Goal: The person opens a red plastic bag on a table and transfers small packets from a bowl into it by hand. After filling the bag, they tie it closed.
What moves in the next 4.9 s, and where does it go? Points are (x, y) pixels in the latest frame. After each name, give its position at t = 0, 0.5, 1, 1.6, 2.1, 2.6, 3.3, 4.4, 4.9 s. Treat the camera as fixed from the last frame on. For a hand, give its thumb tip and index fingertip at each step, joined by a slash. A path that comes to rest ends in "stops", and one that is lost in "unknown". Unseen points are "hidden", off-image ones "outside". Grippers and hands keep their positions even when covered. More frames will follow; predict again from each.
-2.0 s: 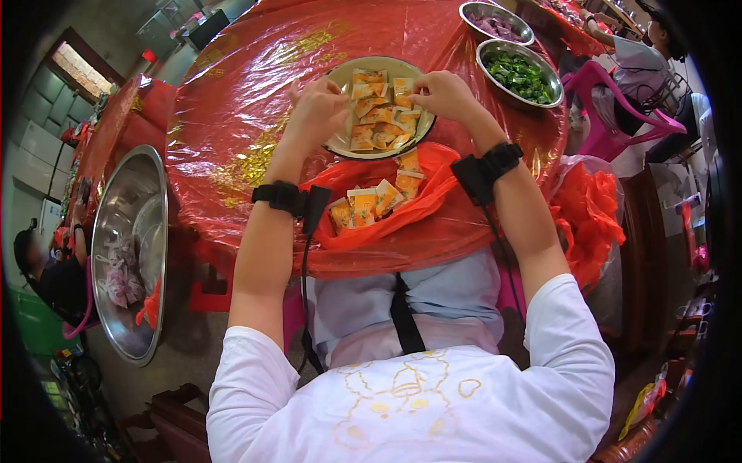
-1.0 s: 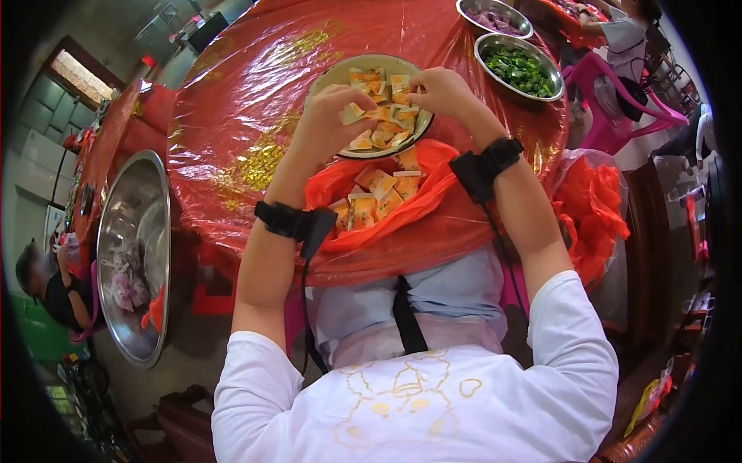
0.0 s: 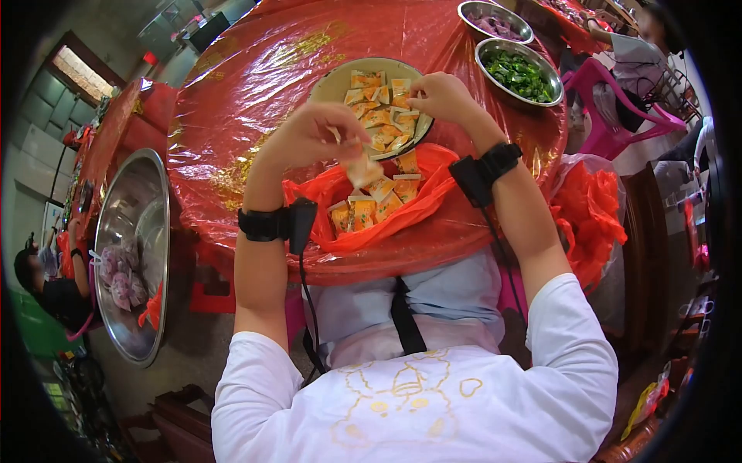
small orange packet: (384, 137) (384, 137) (381, 135) (378, 134) (359, 194) hidden hidden hidden hidden
small orange packet: (376, 118) (376, 118) (376, 118) (376, 118) (376, 118) (376, 118) (379, 117) (357, 200) hidden
left hand: (357, 156)/(366, 142) (343, 207)/(360, 198) (409, 161)/(406, 124) (389, 148)/(385, 134) (364, 208)/(363, 195) (376, 179)/(375, 163) (380, 138)/(387, 112) (351, 218)/(355, 192) (374, 127)/(369, 111)

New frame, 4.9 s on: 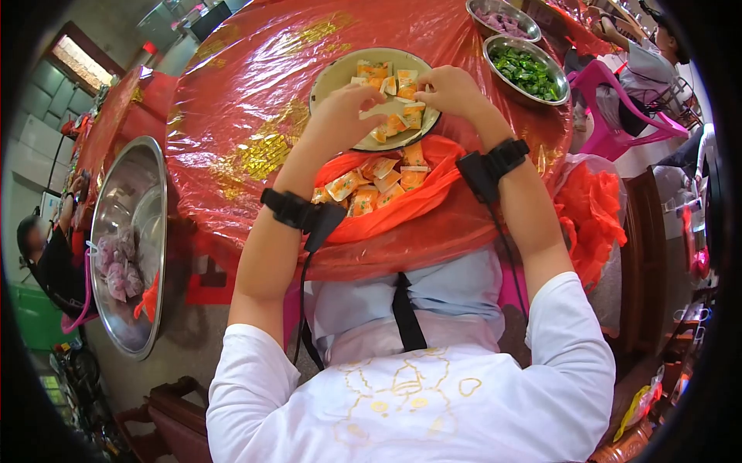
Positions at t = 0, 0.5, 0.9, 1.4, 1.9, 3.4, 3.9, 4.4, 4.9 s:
small orange packet: (386, 130) (391, 128) (384, 123) (371, 178) hidden hidden hidden hidden hidden
small orange packet: (413, 116) (413, 116) (413, 116) (413, 116) (413, 116) (387, 192) hidden hidden hidden
left hand: (382, 117)/(376, 101) (389, 137)/(395, 124) (383, 132)/(390, 122) (368, 189)/(377, 180) (386, 195)/(391, 180) (369, 212)/(381, 184) (391, 175)/(387, 151) (396, 137)/(405, 114) (392, 132)/(396, 90)

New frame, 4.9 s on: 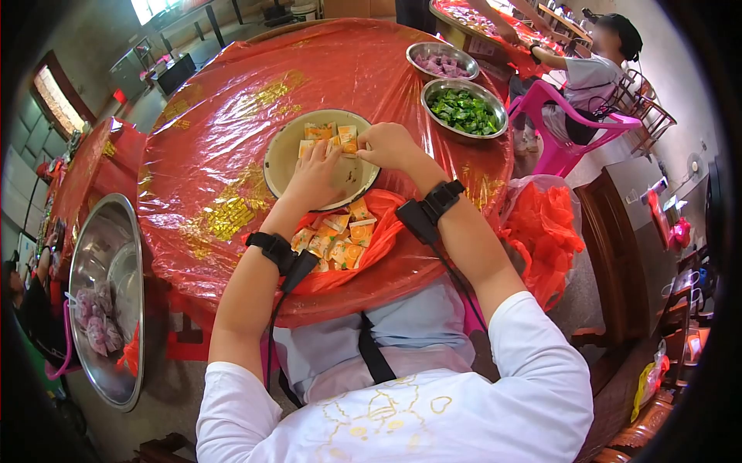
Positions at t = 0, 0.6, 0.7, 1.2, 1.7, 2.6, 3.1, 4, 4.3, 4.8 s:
small orange packet: (306, 148) (306, 148) (306, 148) (319, 153) (305, 142) (322, 250) hidden hidden hidden hidden
small orange packet: hidden (323, 171) (324, 172) (315, 175) (304, 180) (304, 180) (308, 181) (314, 182) (310, 146) (346, 173)
left hand: (340, 189)/(340, 149) (317, 183)/(319, 163) (316, 182)/(319, 165) (326, 168)/(319, 164) (310, 147)/(300, 153) (342, 252)/(323, 244) (343, 234)/(328, 222) (307, 191)/(302, 180) (319, 154)/(307, 142) (338, 187)/(329, 180)

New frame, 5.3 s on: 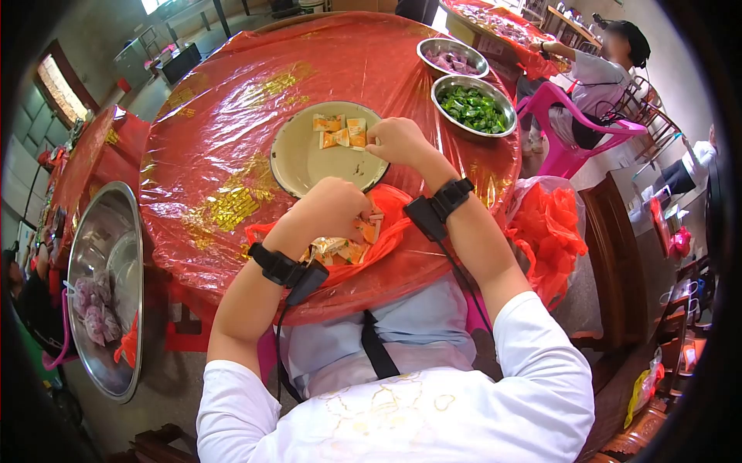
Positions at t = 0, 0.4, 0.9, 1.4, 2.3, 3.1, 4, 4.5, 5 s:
small orange packet: (357, 132) (357, 132) (357, 132) (356, 163) (332, 233) hidden hidden hidden hidden
small orange packet: (328, 123) (328, 123) (328, 123) (328, 123) (328, 123) hidden hidden (341, 160) hidden
left hand: (358, 239)/(361, 217) (327, 164)/(320, 145) (318, 187)/(319, 158) (308, 171)/(307, 145) (282, 171)/(276, 154) (284, 162)/(276, 142) (269, 160)/(262, 137) (269, 160)/(263, 135) (261, 153)/(247, 147)

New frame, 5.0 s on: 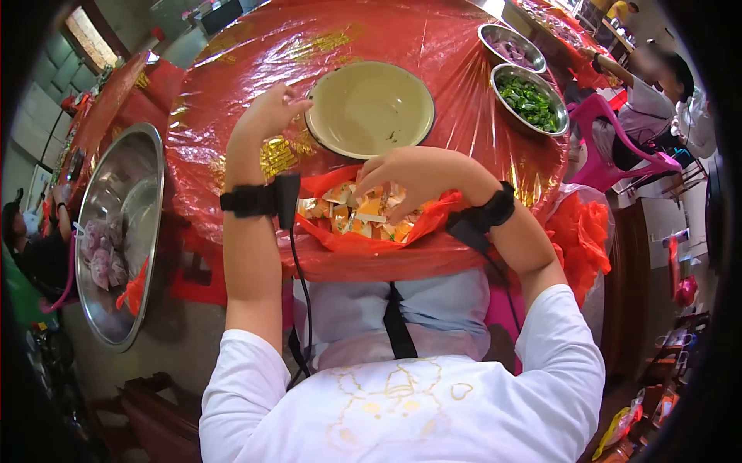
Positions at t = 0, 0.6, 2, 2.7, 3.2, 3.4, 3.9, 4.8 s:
red plastic bag: (369, 214) (375, 206) (373, 220) (405, 246) (382, 225) (388, 234) (379, 212) (137, 229)
left hand: (310, 105)/(294, 97) (292, 182)/(290, 190) (365, 131)/(374, 152) (392, 233)/(388, 228) (338, 271)/(333, 263) (388, 245)/(384, 194) (398, 244)/(388, 190) (118, 206)/(112, 197)
right hand: (394, 217)/(369, 201) (465, 194)/(457, 170) (415, 197)/(420, 189) (409, 198)/(402, 190) (468, 193)/(463, 189) (420, 223)/(398, 176) (408, 238)/(395, 188) (477, 212)/(469, 196)

